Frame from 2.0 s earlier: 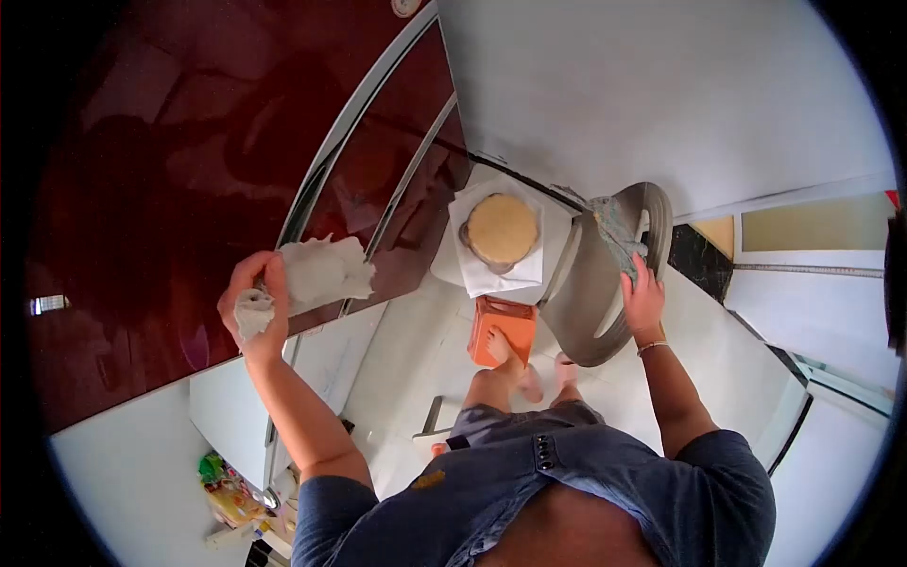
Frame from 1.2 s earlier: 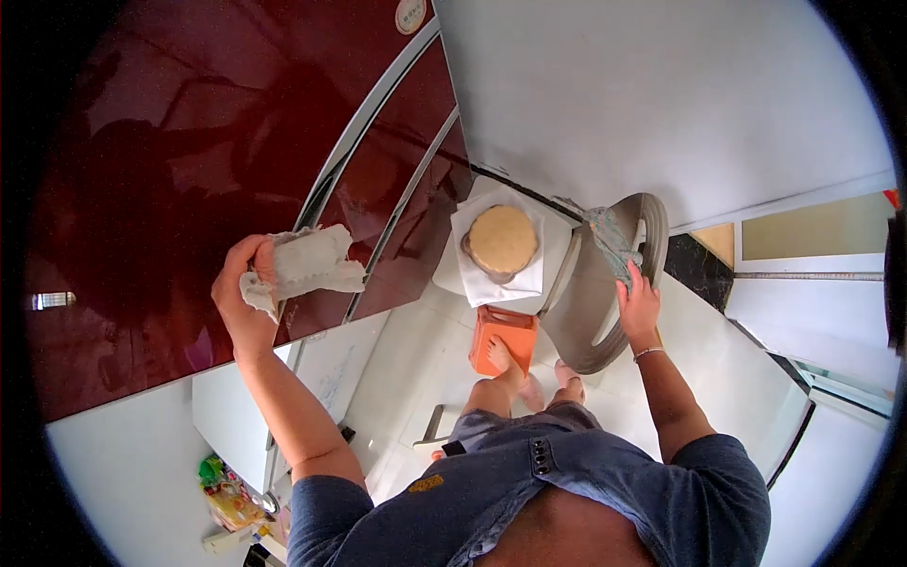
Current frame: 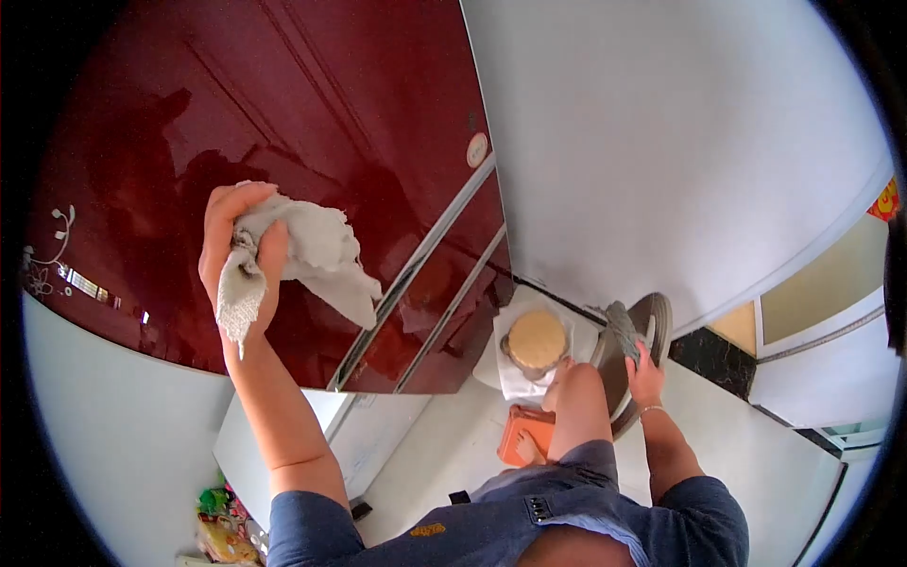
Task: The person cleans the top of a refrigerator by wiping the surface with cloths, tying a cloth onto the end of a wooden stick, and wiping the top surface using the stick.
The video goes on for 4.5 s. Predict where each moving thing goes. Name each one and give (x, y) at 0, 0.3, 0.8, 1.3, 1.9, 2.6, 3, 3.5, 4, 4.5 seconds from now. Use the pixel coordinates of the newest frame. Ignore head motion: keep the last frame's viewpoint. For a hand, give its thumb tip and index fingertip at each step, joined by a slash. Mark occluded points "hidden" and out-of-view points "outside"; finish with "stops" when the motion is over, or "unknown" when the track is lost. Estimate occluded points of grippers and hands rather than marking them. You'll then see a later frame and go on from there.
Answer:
white cloth: (305, 248) (275, 146) (297, 139) (294, 116) (278, 96) hidden hidden hidden hidden hidden
green-grey knitted cloth: (622, 329) (631, 320) (626, 318) (594, 129) hidden hidden hidden hidden hidden hidden
left hand: (282, 221)/(265, 188) (235, 129)/(219, 102) (231, 109)/(221, 97) (237, 116)/(224, 108) (238, 103)/(223, 97) unknown
right hand: (630, 360)/(639, 343) (637, 353)/(650, 338) (642, 346)/(650, 336) (629, 172)/(629, 148) unknown

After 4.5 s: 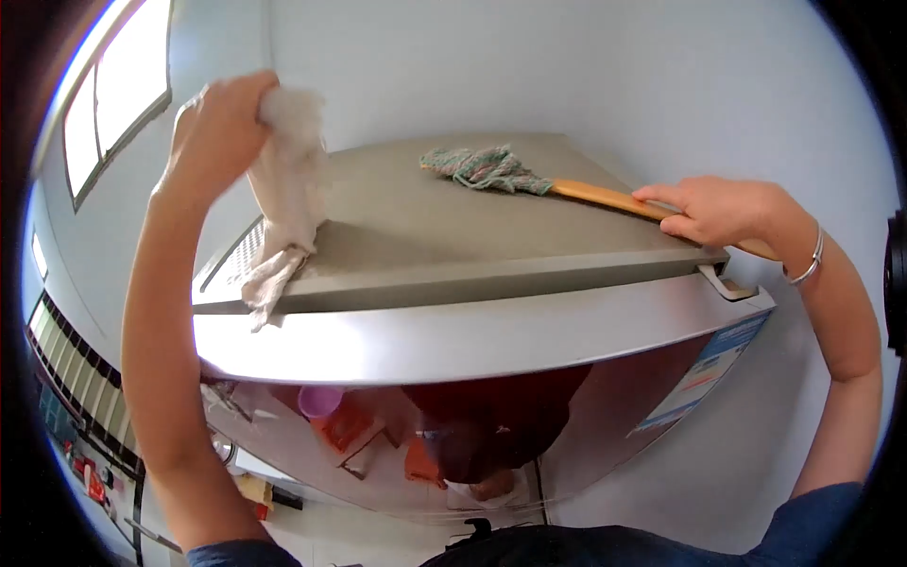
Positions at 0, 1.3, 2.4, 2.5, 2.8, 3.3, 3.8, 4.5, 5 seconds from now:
white cloth: (291, 198) (400, 341) (448, 307) (444, 308) (430, 315) (425, 318) (412, 319) (385, 390) outside
green-grey knitted cloth: (485, 167) (581, 147) (497, 130) (511, 127) (550, 124) (552, 123) (552, 123) (552, 123) (564, 126)
wooden back-scratcher stick: (631, 206) (651, 172) (598, 151) (616, 152) (686, 170) (665, 127) (612, 135) (703, 127) (709, 130)
left hand: (253, 114)/(264, 95) (306, 316)/(326, 298) (371, 289)/(386, 279) (364, 290)/(383, 278) (343, 291)/(373, 279) (349, 291)/(371, 285) (338, 291)/(359, 282) (315, 359)/(340, 340) (361, 561)/(369, 522)
right hand: (668, 233)/(644, 203) (662, 187)/(657, 183) (631, 168)/(609, 152) (646, 169)/(629, 154) (732, 191)/(704, 172) (703, 141)/(672, 125) (647, 148)/(619, 136) (701, 135)/(705, 130) (721, 141)/(707, 128)

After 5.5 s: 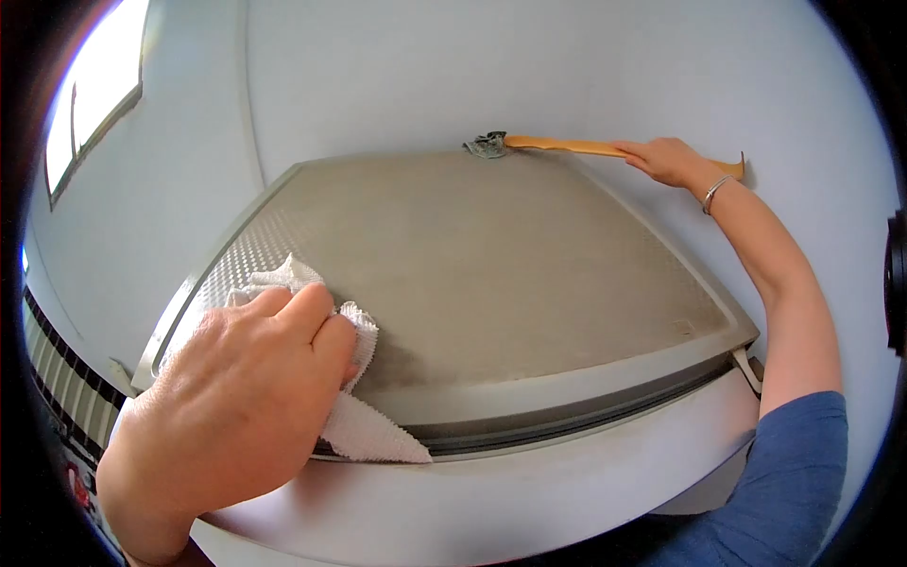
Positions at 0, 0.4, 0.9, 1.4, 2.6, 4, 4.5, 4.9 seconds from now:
white cloth: (357, 411) (331, 400) (306, 385) (328, 406) (347, 237) (347, 237) (347, 238) (362, 223)
green-grey knitted cloth: (486, 145) (474, 156) (470, 155) (476, 160) (474, 138) (464, 148) (466, 147) (455, 151)
wooden back-scratcher stick: (612, 149) (598, 165) (596, 169) (609, 173) (602, 149) (560, 118) (582, 118) (557, 130)
left hand: (303, 384)/(325, 358) (294, 367)/(306, 343) (275, 352)/(287, 330) (288, 383)/(305, 355) (394, 181)/(393, 174) (375, 200)/(384, 187) (374, 193)/(383, 190) (384, 187)/(388, 185)
right hand: (627, 160)/(619, 148) (613, 177)/(607, 163) (608, 181)/(602, 165) (626, 185)/(613, 170) (630, 158)/(616, 156) (561, 122)/(576, 119) (592, 121)/(602, 117) (582, 130)/(583, 124)

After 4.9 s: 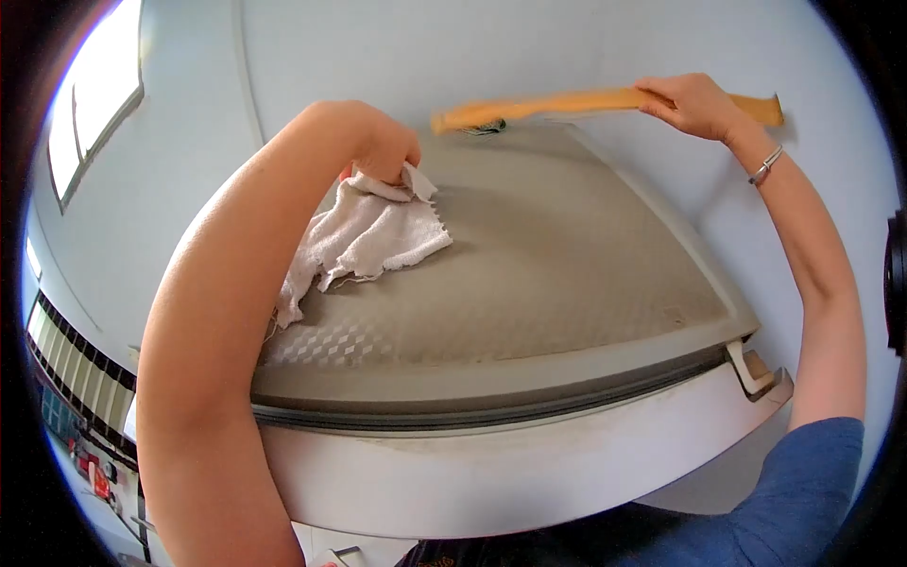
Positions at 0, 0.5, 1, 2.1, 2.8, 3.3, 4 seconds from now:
white cloth: (368, 234) (346, 267) (344, 258) (284, 221) (243, 213) (307, 261) (311, 260)
green-grey knitted cloth: (483, 128) (481, 121) (456, 158) (360, 119) (320, 26) (475, 147) (517, 143)
wooden back-scratcher stick: (612, 99) (626, 100) (644, 84) (688, 107) (665, 31) (706, 158) (715, 151)
left hand: (391, 186)/(396, 178) (372, 198)/(381, 194) (365, 164)/(383, 152) (299, 6)/(311, 4) outside (383, 202)/(415, 177) (401, 173)/(425, 166)
right hand: (645, 102)/(643, 93) (637, 112)/(644, 99) (691, 107)/(684, 91) (795, 140)/(783, 156) (769, 89)/(753, 127) (745, 181)/(741, 178) (745, 171)/(732, 150)

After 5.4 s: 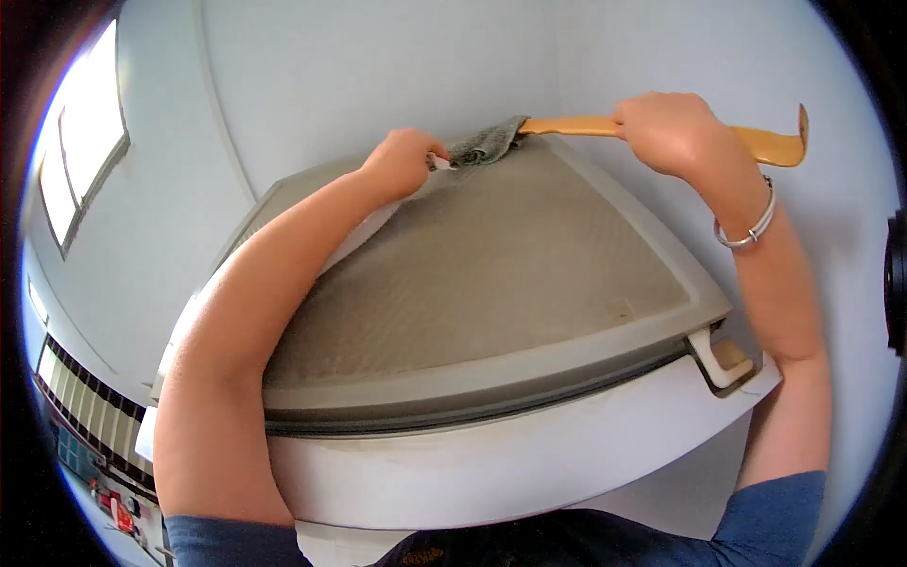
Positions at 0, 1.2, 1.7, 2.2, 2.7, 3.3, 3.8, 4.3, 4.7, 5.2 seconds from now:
white cloth: (371, 227) (393, 240) (391, 236) (398, 229) (380, 229) (371, 201) (339, 229) (350, 181) (357, 159) (391, 149)
green-grey knitted cloth: (486, 142) (508, 158) (511, 143) (520, 139) (504, 147) (501, 127) (507, 138) (488, 141) (464, 130) (474, 134)
wooden back-scratcher stick: (616, 128) (627, 146) (618, 136) (628, 142) (605, 139) (616, 126) (649, 139) (677, 153) (629, 130) (601, 122)
left hand: (419, 163)/(440, 157) (443, 160)/(469, 160) (435, 156)/(460, 155) (448, 148)/(470, 148) (430, 155)/(455, 156) (439, 153)/(468, 163) (420, 159)/(447, 161) (417, 168)/(435, 176) (398, 134)/(411, 135) (432, 111)/(434, 110)
right hand: (627, 133)/(638, 138) (660, 160)/(664, 164) (633, 148)/(634, 147) (642, 148)/(644, 151) (624, 150)/(623, 152) (631, 136)/(635, 135) (677, 151)/(679, 153) (709, 170)/(714, 173) (654, 134)/(662, 131) (633, 134)/(633, 125)

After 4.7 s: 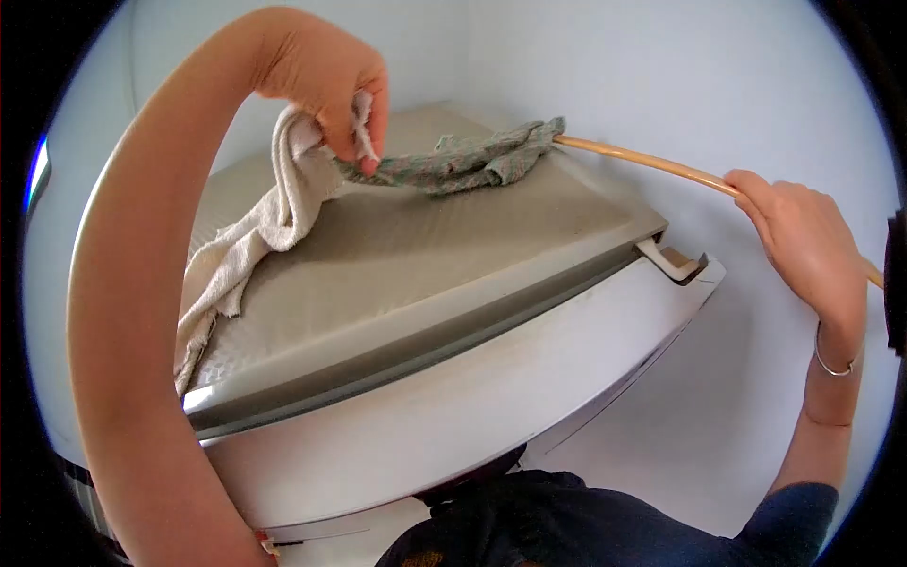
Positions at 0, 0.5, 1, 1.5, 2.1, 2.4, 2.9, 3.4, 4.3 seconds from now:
white cloth: (269, 220) (326, 173) (398, 270) (385, 221) (341, 169) (357, 144) (328, 154) (313, 154) (340, 260)
green-grey knitted cloth: (468, 162) (445, 147) (644, 196) (555, 168) (479, 97) (622, 58) (618, 74) outside (554, 115)
wooden back-scratcher stick: (709, 180) (639, 145) (833, 264) (835, 234) (818, 264) (810, 226) (819, 229) (782, 126) (818, 112)
left hand: (339, 165)/(362, 165) (385, 114)/(387, 112) (550, 185)/(543, 176) (527, 114)/(504, 110) outside/(445, 22) outside outside unknown
right hand: (751, 199)/(751, 190) (693, 173)/(686, 158) (876, 306)/(866, 279) (877, 282)/(867, 249) (871, 310)/(858, 278) (854, 281)/(836, 243) (851, 298)/(834, 257) (804, 197)/(792, 120) (648, 77)/(603, 64)

